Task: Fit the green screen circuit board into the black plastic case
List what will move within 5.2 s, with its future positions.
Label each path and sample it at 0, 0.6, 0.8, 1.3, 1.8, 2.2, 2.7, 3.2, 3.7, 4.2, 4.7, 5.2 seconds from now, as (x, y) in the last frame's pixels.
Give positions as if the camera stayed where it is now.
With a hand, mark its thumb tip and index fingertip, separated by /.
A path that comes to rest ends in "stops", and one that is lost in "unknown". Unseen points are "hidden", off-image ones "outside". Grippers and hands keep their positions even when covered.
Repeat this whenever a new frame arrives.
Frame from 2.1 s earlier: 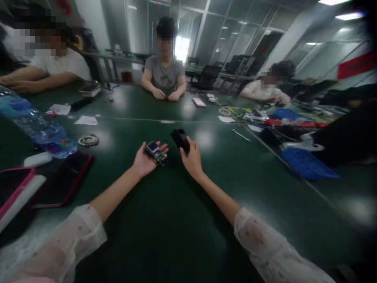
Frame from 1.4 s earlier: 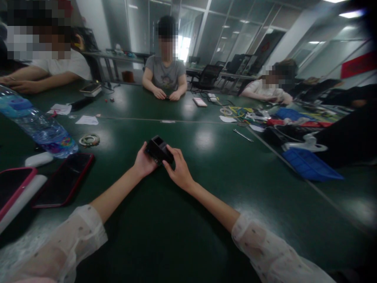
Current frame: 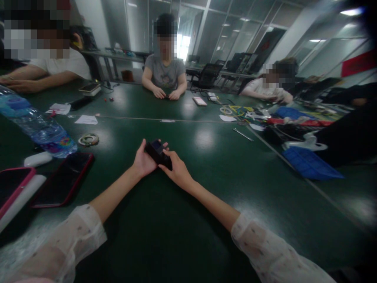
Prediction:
black plastic case: (159, 154) (159, 154) (159, 154) (164, 150) (191, 135) (189, 142) (189, 142) (189, 142) (189, 141) (180, 136) (160, 149) (158, 154)
right hand: (161, 166)/(162, 152) (161, 166)/(163, 152) (161, 165)/(163, 151) (166, 160)/(170, 146) (191, 143)/(196, 133) (190, 148)/(194, 138) (190, 148)/(193, 139) (190, 148)/(193, 139) (191, 148)/(194, 138) (181, 145)/(187, 132) (165, 160)/(166, 144) (161, 166)/(162, 150)

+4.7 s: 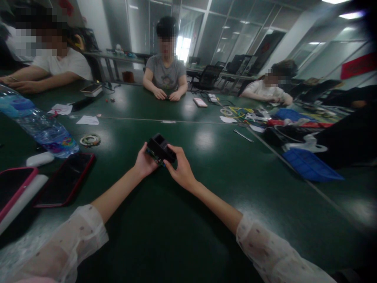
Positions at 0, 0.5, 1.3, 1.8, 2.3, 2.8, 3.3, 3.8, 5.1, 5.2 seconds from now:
green circuit board with screen: (156, 157) hidden hidden hidden hidden hidden (155, 156) (159, 152) (163, 153) (164, 152)
black plastic case: (162, 149) (160, 155) (159, 155) (160, 155) (160, 155) (160, 156) (162, 154) (185, 137) (191, 144) (191, 144)
right hand: (167, 161)/(168, 145) (162, 167)/(163, 151) (162, 168)/(163, 152) (162, 168)/(163, 152) (162, 167)/(164, 152) (162, 167)/(164, 152) (164, 163)/(167, 148) (184, 147)/(191, 134) (165, 162)/(166, 149) (169, 160)/(168, 148)

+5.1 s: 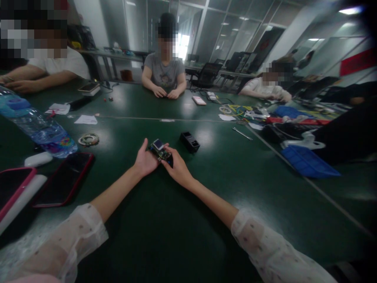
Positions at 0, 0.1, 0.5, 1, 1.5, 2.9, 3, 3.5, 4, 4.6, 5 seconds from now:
black plastic case: (190, 142) (190, 142) (190, 142) (190, 142) (190, 142) (188, 141) (188, 142) (190, 140) (162, 148) stops
left hand: (148, 138)/(164, 140) (145, 137)/(159, 139) (151, 137)/(156, 136) (146, 138)/(161, 142) (151, 138)/(160, 142) (146, 138)/(160, 141) (147, 138)/(160, 141) (147, 139)/(159, 141) (147, 139)/(161, 140) stops
right hand: (164, 161)/(164, 147) (168, 158)/(167, 147) (170, 158)/(168, 150) (169, 159)/(167, 151) (169, 157)/(168, 149) (185, 145)/(190, 134) (186, 147)/(192, 135) (190, 145)/(194, 136) (165, 157)/(167, 141) (163, 157)/(164, 144) (163, 157)/(164, 144)

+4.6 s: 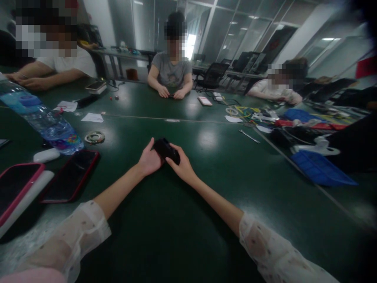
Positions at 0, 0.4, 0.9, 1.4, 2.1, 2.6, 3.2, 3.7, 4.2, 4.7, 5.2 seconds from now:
black plastic case: (167, 151) (167, 150) (164, 151) (166, 152) (178, 144) (191, 143) (192, 143) (194, 137) (168, 147) (169, 147) (166, 151)
right hand: (168, 158)/(169, 145) (168, 158)/(169, 145) (165, 162)/(168, 144) (166, 160)/(169, 144) (177, 151)/(184, 138) (192, 149)/(194, 138) (192, 149)/(196, 138) (193, 144)/(202, 134) (171, 158)/(175, 142) (172, 157)/(176, 142) (167, 161)/(169, 145)

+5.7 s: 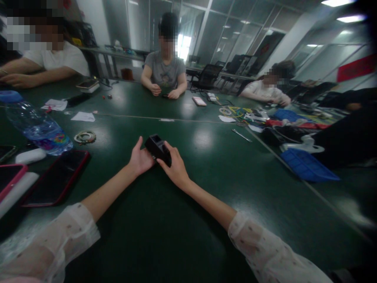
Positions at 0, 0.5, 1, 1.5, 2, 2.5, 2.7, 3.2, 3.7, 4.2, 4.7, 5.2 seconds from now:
green circuit board with screen: (154, 155) hidden hidden hidden hidden hidden hidden (162, 148) (161, 149) (162, 148) (158, 153) (157, 149)
black plastic case: (158, 149) (157, 149) (156, 148) (156, 150) (157, 150) (159, 150) (161, 150) (166, 145) (164, 146) (166, 145) (164, 148) (167, 143)
left hand: (144, 137)/(160, 140) (142, 137)/(159, 139) (142, 137)/(158, 138) (145, 137)/(160, 138) (146, 136)/(160, 139) (146, 136)/(160, 140) (147, 136)/(162, 140) (160, 145)/(164, 141) (163, 148)/(163, 140) (159, 144)/(165, 143) (148, 138)/(166, 142) (148, 137)/(162, 142)
right hand: (160, 160)/(164, 141) (159, 160)/(163, 141) (159, 160)/(162, 142) (160, 162)/(160, 144) (160, 161)/(162, 144) (159, 161)/(163, 144) (160, 160)/(164, 144) (169, 149)/(169, 145) (173, 147)/(168, 148) (173, 147)/(170, 146) (164, 155)/(167, 142) (168, 154)/(174, 137)

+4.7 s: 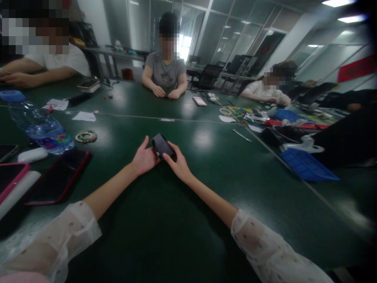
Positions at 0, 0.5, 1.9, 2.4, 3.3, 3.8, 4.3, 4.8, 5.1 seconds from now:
green circuit board with screen: (158, 153) (158, 149) (158, 149) (158, 149) (159, 148) (156, 153) (162, 147) (169, 143) hidden
black plastic case: (164, 148) (167, 142) (184, 142) (183, 142) (173, 141) (163, 147) (168, 145) (169, 142) (165, 146)
right hand: (164, 154)/(167, 142) (168, 154)/(174, 137) (183, 149)/(189, 136) (184, 149)/(188, 137) (175, 149)/(179, 136) (167, 155)/(169, 141) (172, 148)/(171, 143) (179, 143)/(174, 146) (167, 152)/(169, 142)

